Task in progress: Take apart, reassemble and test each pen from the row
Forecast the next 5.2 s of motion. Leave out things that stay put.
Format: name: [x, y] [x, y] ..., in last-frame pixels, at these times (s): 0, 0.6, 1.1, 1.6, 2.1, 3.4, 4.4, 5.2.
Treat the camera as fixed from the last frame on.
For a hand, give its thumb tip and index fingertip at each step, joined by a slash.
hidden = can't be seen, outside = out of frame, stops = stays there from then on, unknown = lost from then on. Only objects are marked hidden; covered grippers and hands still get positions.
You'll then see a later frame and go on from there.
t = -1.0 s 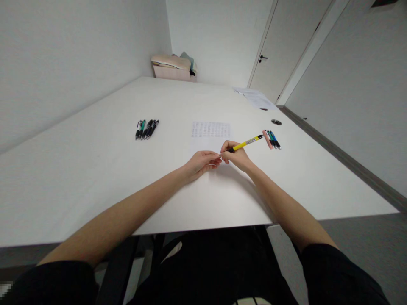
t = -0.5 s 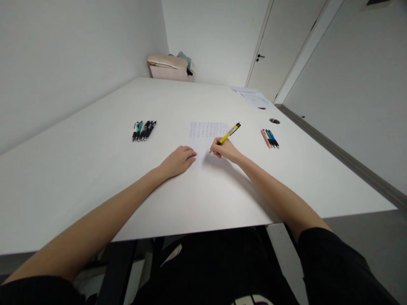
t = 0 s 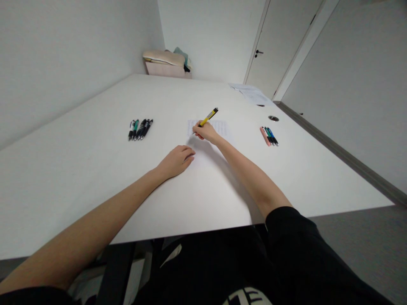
yellow and black pen: [206, 120] [199, 123] [198, 125] [198, 125] [199, 125] [199, 123] [209, 123] [238, 144]
right hand: [193, 129]/[194, 130] [190, 130]/[191, 133] [188, 131]/[190, 134] [189, 131]/[191, 134] [190, 131]/[191, 134] [190, 130]/[192, 133] [195, 125]/[199, 127] [222, 140]/[226, 144]

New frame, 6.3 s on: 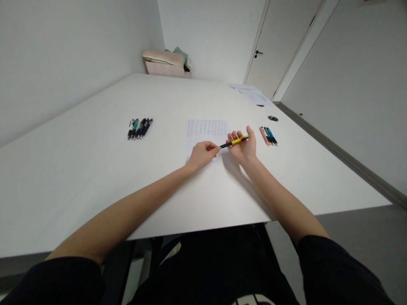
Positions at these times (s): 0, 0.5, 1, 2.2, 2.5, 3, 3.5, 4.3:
yellow and black pen: [235, 142] [238, 140] [237, 141] [237, 140] [232, 130] [237, 126] [259, 133] [261, 136]
left hand: [220, 148]/[219, 151] [217, 144]/[218, 149] [208, 142]/[216, 148] [218, 147]/[219, 151] [216, 144]/[217, 148] [196, 139]/[201, 146] [183, 141]/[184, 148] [182, 142]/[183, 148]
right hand: [249, 124]/[241, 134] [260, 128]/[248, 139] [257, 132]/[249, 140] [259, 125]/[245, 136] [230, 129]/[230, 130] [235, 132]/[234, 130] [260, 132]/[262, 134] [238, 144]/[238, 146]

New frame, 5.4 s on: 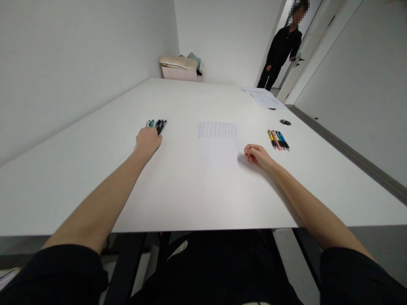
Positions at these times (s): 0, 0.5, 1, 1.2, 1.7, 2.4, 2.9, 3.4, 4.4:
slim black pen: [157, 125] [159, 126] [186, 123] [217, 133] [231, 150] [228, 149] [231, 148] [228, 149] [227, 151]
left hand: [160, 135]/[156, 134] [161, 133]/[157, 132] [182, 123]/[180, 126] [206, 134]/[202, 135] [218, 150]/[214, 150] [215, 153]/[215, 147] [216, 150]/[215, 147] [217, 152]/[217, 148] [217, 152]/[217, 150]
right hand: [247, 154]/[247, 154] [246, 153]/[247, 154] [246, 153]/[247, 154] [245, 153]/[247, 154] [239, 152]/[239, 150] [242, 147]/[243, 153] [236, 149]/[237, 142] [229, 151]/[227, 148] [227, 153]/[228, 150]

